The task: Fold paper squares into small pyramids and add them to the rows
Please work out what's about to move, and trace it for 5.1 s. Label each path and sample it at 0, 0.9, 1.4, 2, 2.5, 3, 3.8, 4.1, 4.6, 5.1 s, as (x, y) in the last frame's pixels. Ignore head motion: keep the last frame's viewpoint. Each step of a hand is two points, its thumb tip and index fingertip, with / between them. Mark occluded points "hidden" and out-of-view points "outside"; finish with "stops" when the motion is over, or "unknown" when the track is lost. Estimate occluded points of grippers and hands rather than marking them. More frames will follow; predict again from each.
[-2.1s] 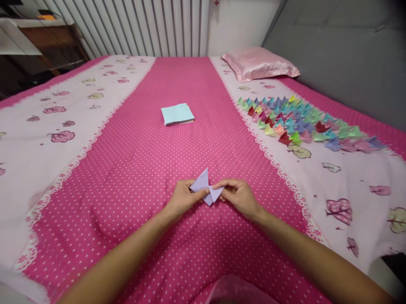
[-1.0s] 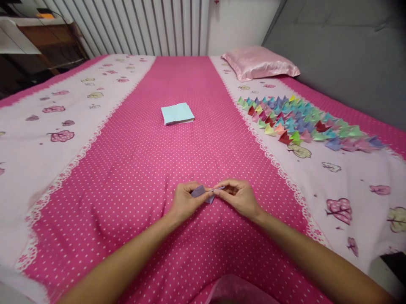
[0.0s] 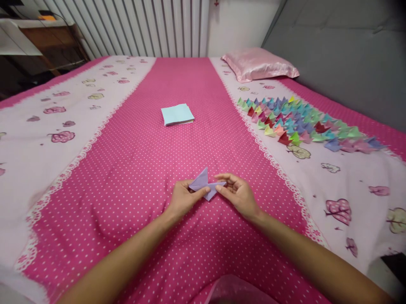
lavender origami paper: (207, 184) (215, 186) (214, 194) (212, 188) (212, 188) (208, 183) (209, 184) (209, 184) (214, 189) (219, 194)
left hand: (212, 189)/(209, 190) (212, 190)/(211, 194) (211, 190)/(208, 187) (211, 193)/(213, 192) (218, 198)/(212, 187) (206, 182)/(206, 186) (205, 183)/(206, 189) (206, 183)/(206, 189) (212, 188)/(214, 193) (218, 191)/(223, 195)
right hand: (217, 186)/(215, 179) (215, 189)/(210, 182) (215, 190)/(211, 188) (218, 190)/(216, 190) (217, 188)/(216, 187) (219, 189)/(214, 183) (217, 193)/(213, 187) (218, 192)/(214, 188) (216, 192)/(211, 179) (215, 190)/(209, 184)

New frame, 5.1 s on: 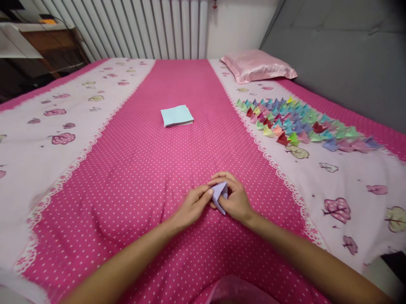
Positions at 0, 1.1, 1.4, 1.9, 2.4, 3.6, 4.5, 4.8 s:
lavender origami paper: (218, 194) (218, 186) (213, 190) (212, 184) (212, 185) (208, 183) stops
left hand: (217, 191)/(222, 195) (211, 191)/(212, 183) (207, 189)/(215, 188) (211, 186)/(215, 182) (211, 189)/(216, 181) (210, 188)/(208, 175) (210, 191)/(208, 186) (208, 194)/(206, 197)
right hand: (215, 191)/(209, 184) (219, 187)/(211, 179) (220, 191)/(205, 173) (224, 183)/(224, 167) (222, 186)/(213, 179) (211, 186)/(206, 175) (211, 191)/(207, 181) (214, 193)/(209, 188)

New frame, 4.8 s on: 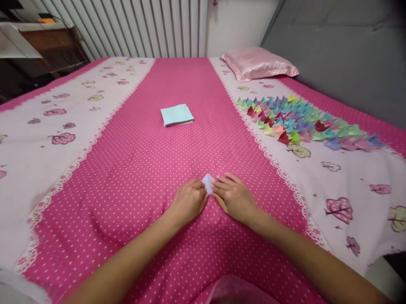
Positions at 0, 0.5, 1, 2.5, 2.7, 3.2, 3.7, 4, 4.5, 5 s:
left hand: (208, 193)/(207, 197) (204, 187)/(209, 184) (204, 181)/(204, 186) (200, 184)/(203, 180) (199, 184)/(202, 182) (215, 197)/(214, 179) (215, 199)/(212, 181) (215, 198)/(212, 181) (214, 198)/(213, 179) (208, 183)/(211, 185)
right hand: (214, 193)/(209, 187) (218, 188)/(211, 179) (215, 183)/(211, 182) (215, 178)/(216, 181) (216, 178)/(217, 181) (216, 179)/(215, 179) (216, 181)/(211, 179) (221, 183)/(211, 179) (224, 185)/(211, 179) (216, 181)/(213, 182)

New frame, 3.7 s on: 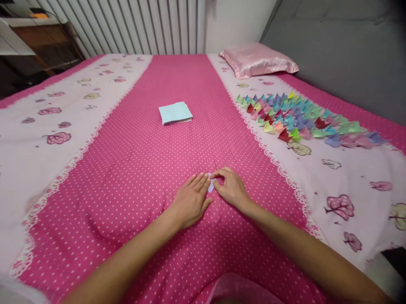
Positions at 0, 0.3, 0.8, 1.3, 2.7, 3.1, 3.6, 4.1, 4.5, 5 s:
left hand: (215, 198)/(212, 180) (215, 198)/(211, 180) (213, 197)/(213, 178) (207, 183)/(210, 184) (204, 191)/(202, 191) (208, 190)/(207, 183) (210, 191)/(211, 191) (203, 186)/(206, 191) (210, 191)/(212, 190) (205, 185)/(208, 184)
right hand: (216, 180)/(211, 178) (221, 182)/(210, 178) (224, 184)/(211, 178) (215, 181)/(213, 182) (211, 188)/(211, 182) (211, 190)/(210, 188) (214, 189)/(211, 189) (217, 181)/(212, 184) (213, 189)/(212, 189) (220, 178)/(220, 177)

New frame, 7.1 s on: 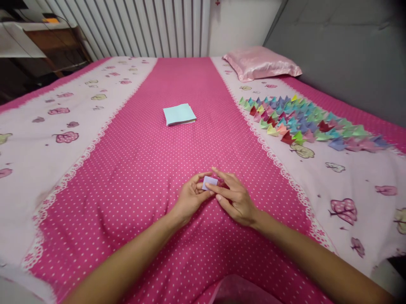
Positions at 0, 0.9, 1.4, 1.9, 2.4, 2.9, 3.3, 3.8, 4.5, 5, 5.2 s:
lavender origami paper: (210, 183) (218, 193) (219, 191) (217, 186) (214, 187) (213, 187) (212, 189) (212, 192) stops
left hand: (218, 191)/(212, 174) (223, 195)/(218, 201) (223, 197)/(221, 201) (220, 192)/(218, 196) (216, 192)/(213, 187) (217, 191)/(214, 195) (215, 191)/(214, 187) (213, 193)/(215, 190) (214, 196)/(216, 192) (213, 196)/(217, 194) (211, 194)/(213, 192)
right hand: (219, 195)/(206, 185) (217, 188)/(220, 192) (219, 183)/(221, 190) (218, 190)/(217, 178) (217, 189)/(217, 185) (218, 188)/(216, 185) (217, 193)/(215, 189) (217, 197)/(216, 193) (218, 200)/(219, 198) stops

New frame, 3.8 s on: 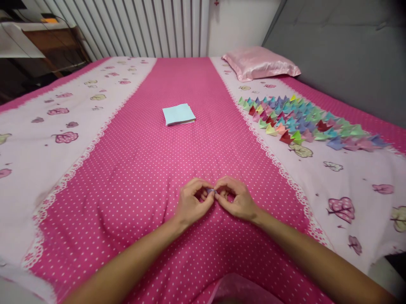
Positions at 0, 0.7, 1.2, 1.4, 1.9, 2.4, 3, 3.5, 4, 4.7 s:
left hand: (213, 192)/(214, 190) (213, 195)/(216, 191) (213, 196)/(217, 193) (210, 193)/(213, 191) (204, 191)/(207, 190) (205, 194)/(211, 193) (207, 194)/(212, 190) (207, 194)/(209, 192) (206, 194)/(211, 193) (208, 194)/(208, 196)
right hand: (216, 196)/(215, 192) (218, 199)/(218, 197) (220, 199)/(220, 199) (219, 199)/(220, 199) (221, 196)/(222, 196) (222, 192)/(224, 191) (222, 191)/(219, 186) (225, 191)/(222, 190) (219, 190)/(217, 191) (219, 193)/(214, 192)

